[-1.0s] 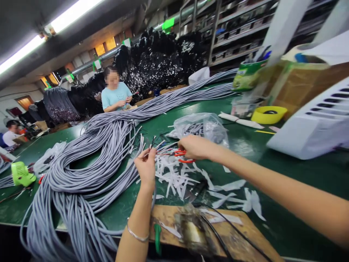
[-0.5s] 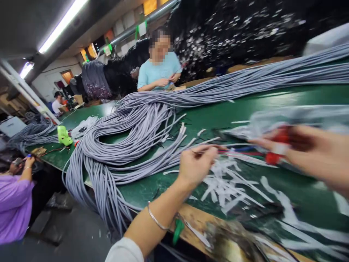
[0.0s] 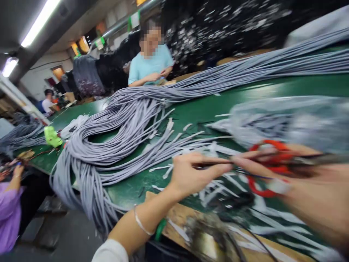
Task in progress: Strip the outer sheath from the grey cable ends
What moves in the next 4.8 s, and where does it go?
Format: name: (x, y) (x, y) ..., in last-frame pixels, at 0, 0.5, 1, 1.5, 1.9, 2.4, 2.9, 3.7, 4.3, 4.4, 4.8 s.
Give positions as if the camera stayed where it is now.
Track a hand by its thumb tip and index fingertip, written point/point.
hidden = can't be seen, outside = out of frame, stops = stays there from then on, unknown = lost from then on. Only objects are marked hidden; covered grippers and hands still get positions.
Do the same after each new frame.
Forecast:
red-handled scissors: (275, 166) (282, 165) (247, 168) (272, 159) (253, 164) (254, 166) (259, 169) (317, 166) (317, 169) (315, 167) (289, 173)
grey cable with coloured wires: (213, 163) (212, 158) (211, 153) (210, 149) (209, 152) (214, 161) (219, 161) (221, 160) (233, 161) (234, 160) (220, 156)
left hand: (229, 165)/(235, 163) (225, 151)/(217, 159) (228, 150)/(215, 146) (231, 151)/(217, 141) (225, 155)/(216, 154) (220, 162)/(225, 167) (228, 164)/(226, 171) (235, 164)/(226, 165) (189, 137)/(186, 149) (181, 132)/(181, 148) (221, 150)/(221, 155)
right hand: (230, 157)/(241, 155) (237, 159)/(254, 163) (239, 166)/(235, 168) (246, 155)/(257, 160) (236, 158)/(239, 161) (241, 160)/(239, 162) (241, 166)/(248, 162) (273, 147)/(297, 172) (249, 162)/(268, 164) (249, 161)/(265, 162) (234, 167)/(249, 168)

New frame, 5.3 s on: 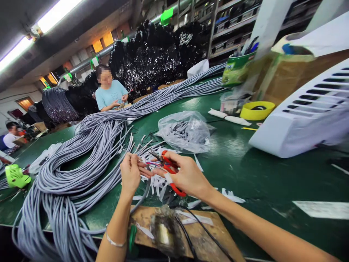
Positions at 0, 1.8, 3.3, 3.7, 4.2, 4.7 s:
red-handled scissors: (167, 167) (178, 166) (170, 153) stops
grey cable: hidden hidden (142, 153) (151, 155) (162, 160) (158, 152)
thin metal blade tool: hidden hidden hidden (172, 182) (191, 147) hidden
left hand: (139, 153)/(140, 161) (43, 261)/(44, 259) (144, 155)/(146, 152) (153, 156)/(156, 157) (163, 162)/(170, 168) (157, 159)/(159, 151)
right hand: (154, 168)/(164, 168) (175, 163)/(177, 161) (202, 174)/(191, 175) (180, 180)/(178, 186) (166, 146)/(172, 156) (169, 149)/(170, 157)

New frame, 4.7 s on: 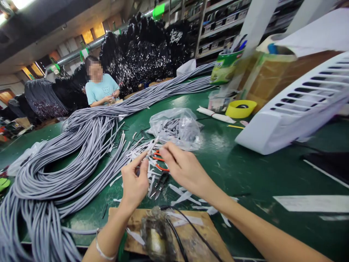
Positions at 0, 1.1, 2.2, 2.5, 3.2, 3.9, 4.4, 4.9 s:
grey cable: (148, 152) (151, 157) (149, 158) (149, 160) (146, 157) (149, 158) (145, 157) (146, 157)
left hand: (147, 160)/(149, 151) (150, 161)/(153, 155) (146, 162)/(150, 156) (146, 162)/(149, 156) (145, 159)/(152, 167) (148, 162)/(152, 158) stops
right hand: (159, 149)/(160, 157) (152, 159)/(152, 166) (152, 160)/(152, 165) (153, 163)/(152, 168) (153, 159)/(151, 163) (152, 159)/(152, 165) (153, 157)/(152, 161) (153, 159)/(151, 164)

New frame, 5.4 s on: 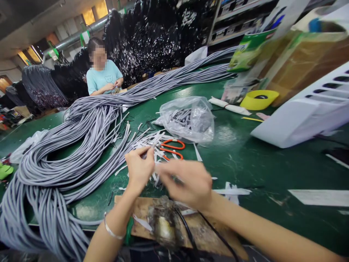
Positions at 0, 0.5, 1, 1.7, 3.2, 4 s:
grey cable: (152, 148) (158, 144) (156, 140) (152, 144) (152, 146) (155, 146)
left hand: (151, 148)/(156, 149) (157, 145)/(159, 155) (160, 144)/(152, 139) (151, 144)/(155, 144) (150, 145)/(155, 149) (161, 144)/(157, 152)
right hand: (156, 170)/(151, 173) (163, 144)/(161, 150) (164, 141)/(159, 144) (164, 147)/(161, 152) (159, 159)/(159, 166) (164, 147)/(163, 152)

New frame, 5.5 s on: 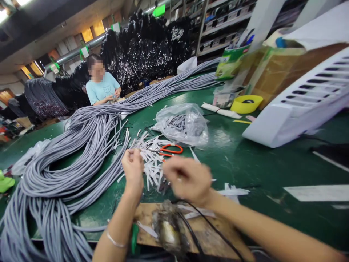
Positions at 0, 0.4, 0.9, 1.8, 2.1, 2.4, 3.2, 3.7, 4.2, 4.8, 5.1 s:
grey cable: (137, 148) (158, 153) (152, 151) (153, 153) (158, 152) (163, 155) (166, 157) (162, 156) (153, 156) (157, 158) (156, 158)
left hand: (143, 146)/(139, 156) (162, 155)/(157, 155) (157, 153)/(155, 151) (155, 155)/(156, 155) (164, 155)/(157, 152) (170, 158)/(162, 156) (169, 159)/(161, 151) (164, 156)/(155, 157) (152, 160)/(155, 156) (155, 161)/(160, 157) (155, 161)/(160, 158)
right hand: (166, 163)/(166, 172) (160, 151)/(161, 155) unknown

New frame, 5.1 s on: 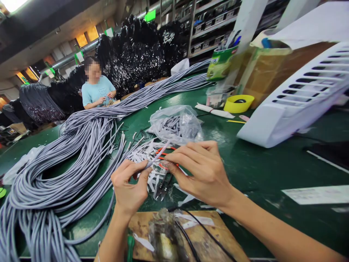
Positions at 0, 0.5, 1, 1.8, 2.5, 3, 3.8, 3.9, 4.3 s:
grey cable: (149, 164) (150, 165) (151, 166) (163, 170) (161, 175) (158, 170) (153, 164) (150, 168) (148, 170)
thin metal blade tool: hidden hidden hidden hidden (181, 145) (177, 152) (166, 159) hidden hidden
left hand: (148, 167)/(153, 164) (148, 167)/(151, 164) (151, 169)/(151, 164) (162, 172)/(159, 182) (173, 175)/(155, 178) (162, 171)/(145, 173) (151, 165)/(153, 165) (145, 163)/(148, 165) (126, 155)/(128, 158)
right hand: (164, 158)/(166, 164) (165, 158)/(169, 164) (165, 160)/(165, 165) (189, 132)/(191, 143) (162, 154)/(163, 146) (162, 170)/(157, 151) (151, 170)/(157, 171) (151, 169)/(157, 174) (151, 171)/(156, 178)

